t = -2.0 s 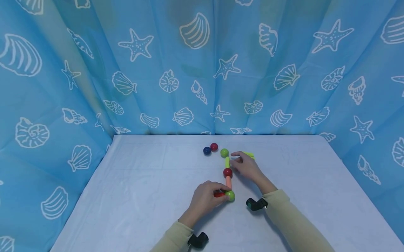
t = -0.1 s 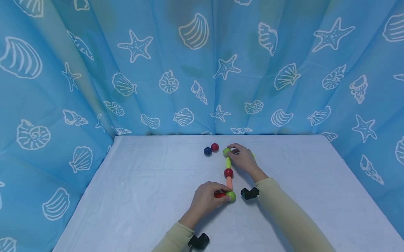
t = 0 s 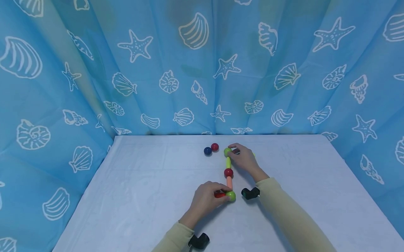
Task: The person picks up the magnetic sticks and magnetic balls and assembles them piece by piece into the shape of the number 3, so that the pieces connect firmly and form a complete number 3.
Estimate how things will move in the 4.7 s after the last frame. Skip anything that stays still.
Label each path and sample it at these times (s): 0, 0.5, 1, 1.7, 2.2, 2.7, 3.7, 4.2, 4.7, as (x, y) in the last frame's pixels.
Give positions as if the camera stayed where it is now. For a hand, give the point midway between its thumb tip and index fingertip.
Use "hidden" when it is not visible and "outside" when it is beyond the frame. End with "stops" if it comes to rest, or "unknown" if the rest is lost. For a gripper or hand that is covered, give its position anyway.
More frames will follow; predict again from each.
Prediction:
right hand: (231, 149) (232, 151) (231, 151) (231, 152) (231, 152) (241, 153) (250, 162) (249, 168) (249, 168)

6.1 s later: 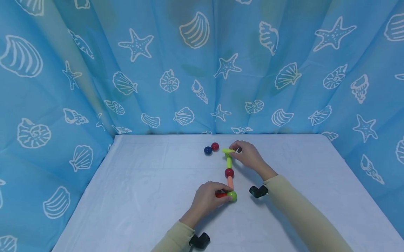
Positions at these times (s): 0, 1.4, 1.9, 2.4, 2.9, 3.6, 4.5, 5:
yellow-green magnetic stick: (229, 150) (219, 153) stops
right hand: (232, 151) (223, 153) (223, 153) (223, 153) (223, 153) (229, 150) (230, 151) (238, 150)

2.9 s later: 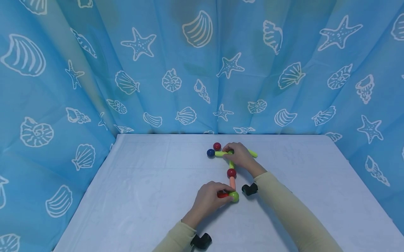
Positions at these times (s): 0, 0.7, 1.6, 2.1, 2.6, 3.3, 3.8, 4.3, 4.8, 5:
yellow-green magnetic stick: (252, 153) hidden hidden hidden (251, 152) (250, 160) (246, 173) (246, 174) (243, 169) (239, 167)
right hand: (225, 153) (231, 151) (232, 151) (241, 151) (251, 151) (253, 160) (249, 173) (250, 174) (247, 168) (243, 166)

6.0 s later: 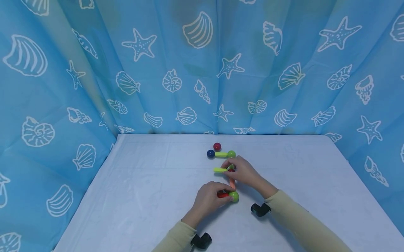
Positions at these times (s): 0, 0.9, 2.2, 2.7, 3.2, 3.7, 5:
left hand: (236, 192) (236, 192) (236, 192) (236, 192) (225, 181) (206, 159) (217, 146)

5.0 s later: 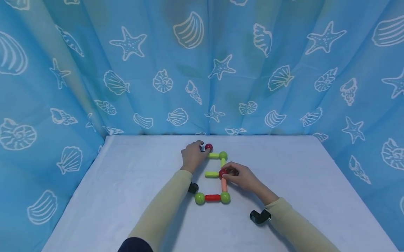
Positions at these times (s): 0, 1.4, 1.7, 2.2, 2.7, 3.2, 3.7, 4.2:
red magnetic ball: (208, 148) (202, 144) (199, 145) (194, 147) (193, 151) (193, 156) (195, 165) (198, 172)
left hand: (209, 147) (206, 143) (203, 143) (199, 145) (198, 149) (197, 155) (200, 163) (202, 170)

